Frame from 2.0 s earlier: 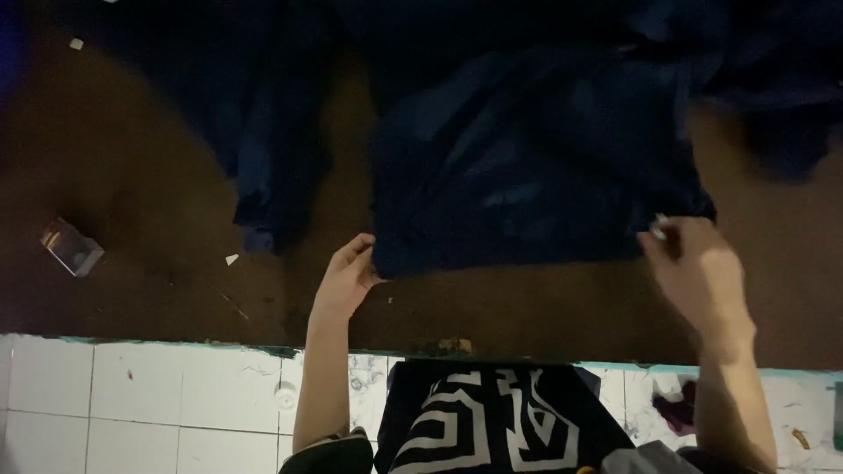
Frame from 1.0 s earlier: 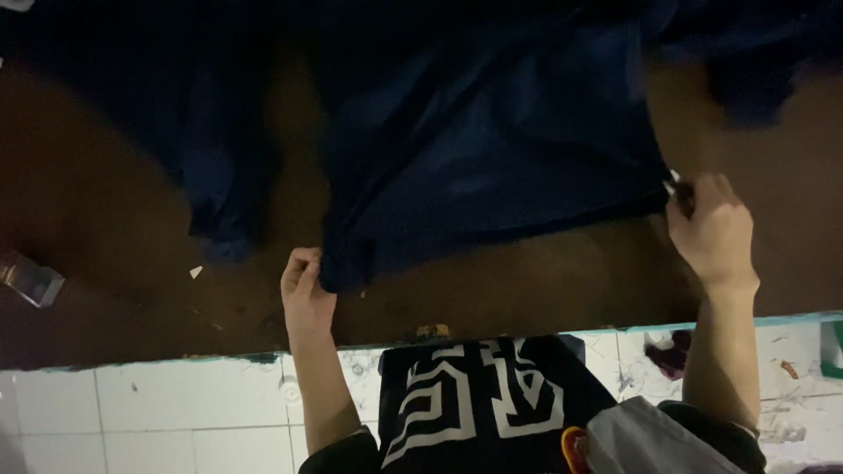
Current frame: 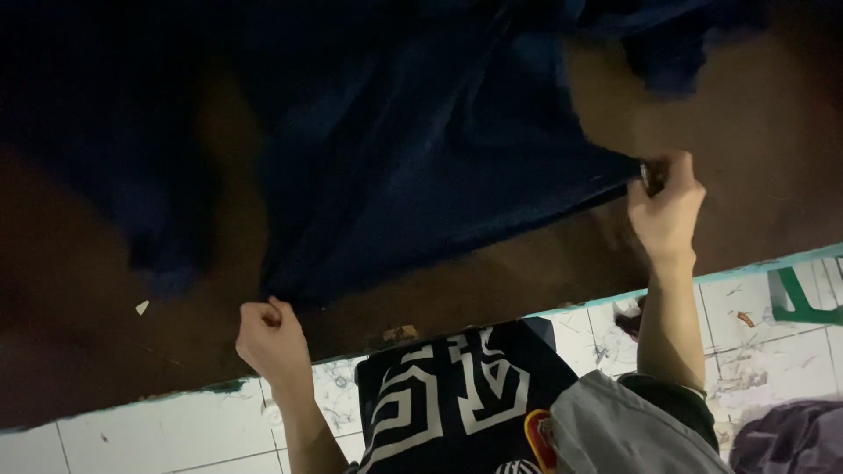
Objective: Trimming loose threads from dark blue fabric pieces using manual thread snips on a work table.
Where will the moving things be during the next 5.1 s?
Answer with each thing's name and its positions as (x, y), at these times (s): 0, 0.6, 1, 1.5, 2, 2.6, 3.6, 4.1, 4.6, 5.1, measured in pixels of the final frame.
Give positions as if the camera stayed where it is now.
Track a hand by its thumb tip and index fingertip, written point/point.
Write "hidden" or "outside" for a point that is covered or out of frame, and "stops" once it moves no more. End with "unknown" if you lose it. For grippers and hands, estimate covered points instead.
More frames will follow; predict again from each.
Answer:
dark blue garment: (415, 112) (417, 117) (416, 119) (414, 118) (414, 118) (429, 90) (420, 62) (456, 39) (479, 80) (484, 90)
metal thread snips: (651, 175) (658, 195) (408, 271) (346, 300) (639, 212) (642, 203) hidden hidden (723, 135) (738, 148)
left hand: (272, 299)/(277, 323) (300, 306)/(287, 303) (313, 330)/(313, 327) (316, 347)/(315, 344) (298, 317)/(295, 280) (277, 309)/(281, 281) (182, 247)/(176, 215) (167, 194)/(160, 168) (278, 199)/(280, 190) (358, 208)/(355, 199)
right hand: (643, 177)/(653, 166) (628, 215)/(639, 195) (412, 290)/(412, 270) (356, 309)/(357, 297) (614, 228)/(626, 194) (636, 209)/(633, 188) (725, 130)/(704, 95) unknown

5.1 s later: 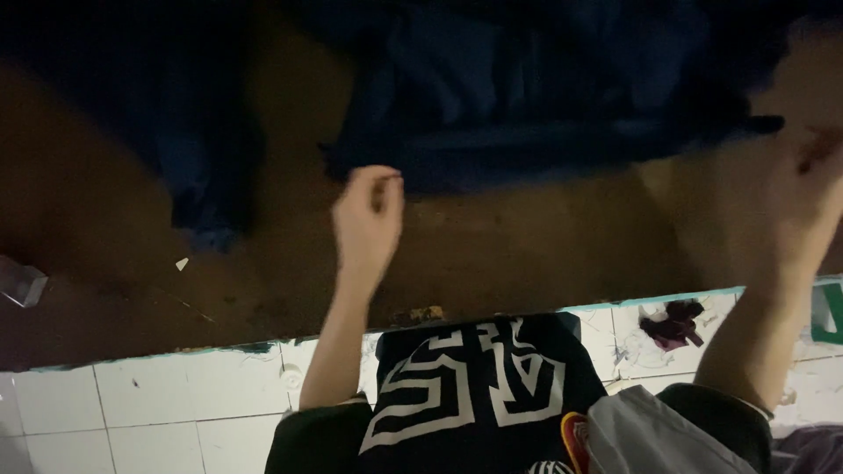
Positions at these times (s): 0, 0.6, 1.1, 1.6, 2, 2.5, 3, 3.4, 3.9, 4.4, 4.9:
dark blue garment: (533, 66) (533, 66) (542, 71) (552, 61) (546, 75) (546, 75) (546, 75) (551, 73) (537, 66) (528, 71) (519, 86)
metal thread snips: (817, 150) (582, 158) (497, 186) (527, 160) (545, 141) (542, 148) (546, 146) (531, 162) (508, 206) (492, 197) (499, 194)
left hand: (396, 185)/(393, 176) (465, 177)/(462, 178) (463, 178)/(462, 180) (456, 171)/(459, 174) (459, 153)/(450, 151) (466, 149)/(466, 157) (444, 144)/(453, 161) (456, 150)/(453, 169) (475, 168)/(466, 168) (476, 173)/(466, 176) (418, 177)/(430, 188)
right hand: (788, 131)/(806, 119) (566, 164)/(578, 153) (496, 196)/(506, 186) (516, 175)/(525, 163) (528, 155)/(541, 139) (531, 154)/(543, 136) (533, 154)/(543, 136) (523, 165)/(534, 152) (498, 223)/(508, 197) (484, 211)/(487, 200) (487, 203)/(488, 203)

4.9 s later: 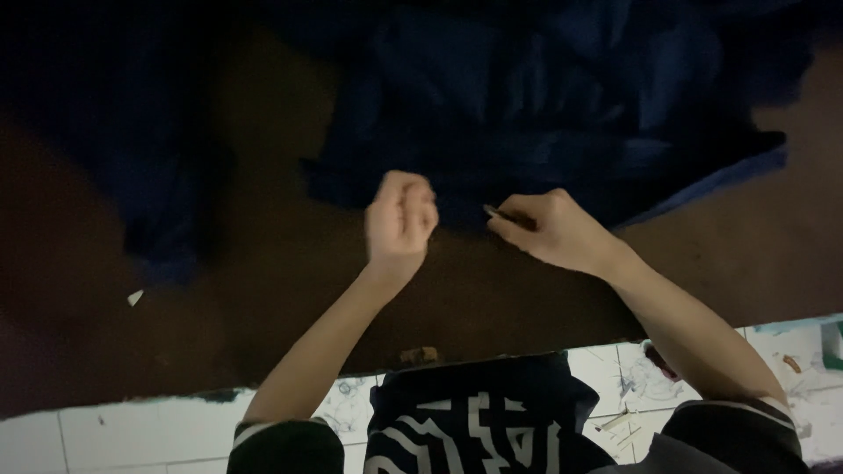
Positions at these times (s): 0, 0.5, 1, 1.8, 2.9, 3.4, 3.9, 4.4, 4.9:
metal thread snips: (506, 217) (510, 208) (448, 259) (487, 179) (481, 245) (474, 249) (475, 240) (497, 249) (499, 238)
left hand: (412, 197)/(426, 210) (146, 422)/(181, 427) (130, 464)/(174, 459) (422, 269)/(421, 260) (363, 293)/(377, 286) (312, 293)/(331, 289) (188, 308)/(202, 303) (202, 302)/(210, 304) (251, 274)/(253, 270)
right hand: (492, 227)/(493, 227) (496, 221)/(502, 226) (445, 274)/(458, 261) (478, 186)/(479, 192) (473, 258)/(486, 260) (467, 266)/(474, 254) (466, 256)/(472, 247) (491, 271)/(506, 261) (497, 256)/(506, 250)

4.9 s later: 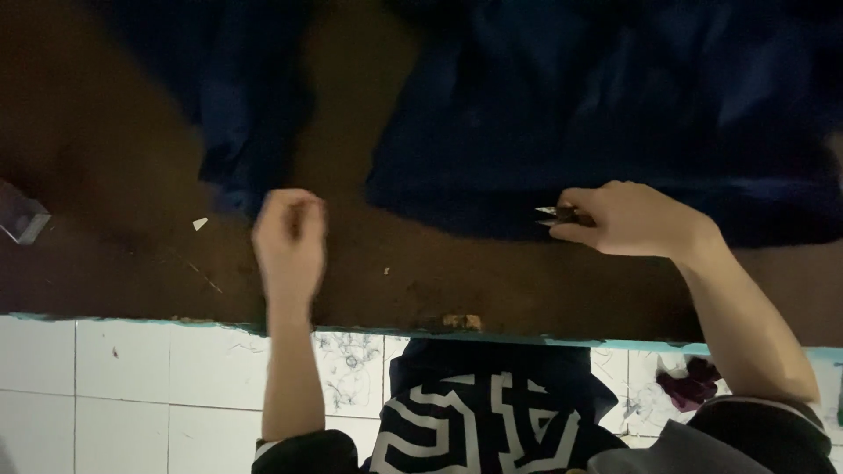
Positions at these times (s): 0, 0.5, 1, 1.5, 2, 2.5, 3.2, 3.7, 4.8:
dark blue garment: (613, 79) (613, 79) (613, 79) (613, 79) (637, 99) (629, 95) (610, 90) (610, 90) (557, 68)
metal thread snips: (561, 216) (594, 154) (521, 196) (573, 165) (569, 166) (545, 223) (543, 211) (545, 218) (407, 188)
left hand: (321, 210)/(325, 206) (442, 214)/(442, 212) (404, 218)/(406, 219) (489, 226)/(493, 223) (523, 221)/(523, 220) (508, 217)/(509, 215) (341, 265)/(340, 256) (263, 262)/(245, 268) (360, 198)/(361, 199)
right hand: (557, 232)/(564, 230) (569, 175)/(566, 183) (517, 214)/(521, 186) (564, 184)/(568, 162) (559, 183)/(567, 159) (539, 230)/(557, 238) (540, 226)/(548, 231) (541, 230)/(541, 230) (399, 203)/(405, 182)

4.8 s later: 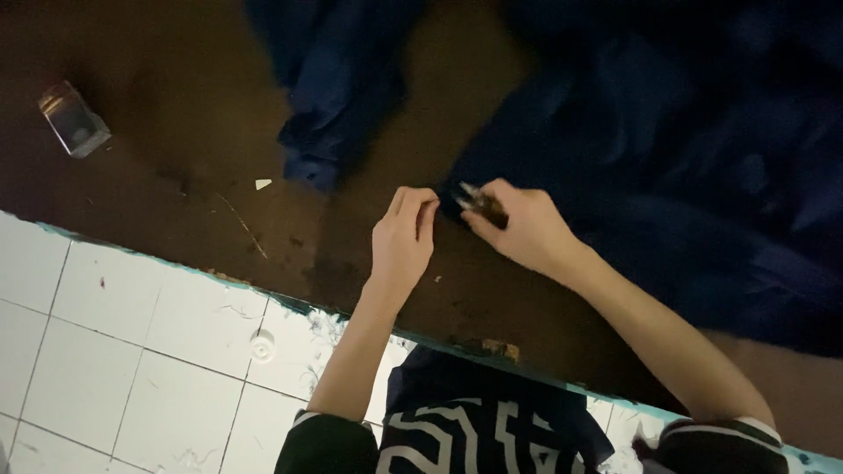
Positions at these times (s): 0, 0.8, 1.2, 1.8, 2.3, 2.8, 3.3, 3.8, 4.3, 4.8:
dark blue garment: (685, 132) (689, 144) (689, 144) (702, 141) (718, 132) (721, 145) (721, 149) (721, 149) (811, 156) (779, 147)
metal thread snips: (481, 204) (553, 136) (534, 148) (496, 198) (487, 185) (481, 191) (458, 201) (500, 203) (536, 191) (599, 153)
left hand: (433, 202)/(434, 203) (301, 309)/(305, 302) (340, 266)/(309, 241) (453, 194)/(453, 195) (425, 192)/(426, 195) (426, 199)/(426, 202) (400, 211)/(402, 209) (425, 233)/(413, 201) (472, 167)/(486, 157) (517, 203)/(531, 165)
right hand: (470, 216)/(480, 198) (534, 144)/(536, 136) (512, 154)/(517, 146) (488, 215)/(492, 200) (480, 199)/(480, 192) (470, 206)/(476, 194) (454, 207)/(470, 200) (499, 212)/(502, 184) (522, 197)/(528, 180) (585, 142)/(586, 139)

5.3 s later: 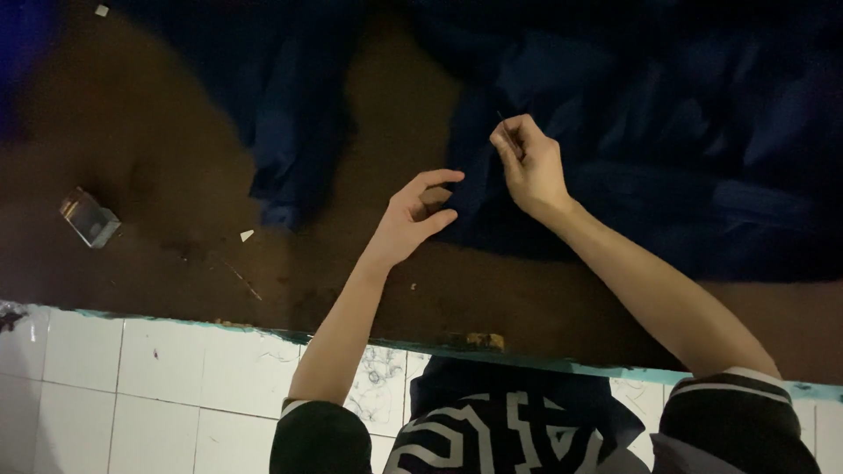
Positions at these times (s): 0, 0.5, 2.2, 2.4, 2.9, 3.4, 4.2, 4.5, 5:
dark blue garment: (645, 112) (685, 117) (651, 113) (651, 113) (640, 112) (643, 112) (680, 126) (678, 131) (687, 130)
metal thread snips: (511, 137) (481, 163) outside (817, 390) (785, 337) (770, 356) outside outside (723, 339)
left hand: (455, 214)/(457, 178) (459, 215)/(445, 193) unknown
right hand: (494, 137)/(497, 137) (484, 163)/(486, 159) outside (792, 370)/(835, 347) (775, 345)/(787, 342) (756, 367)/(778, 357) outside outside (720, 351)/(750, 334)

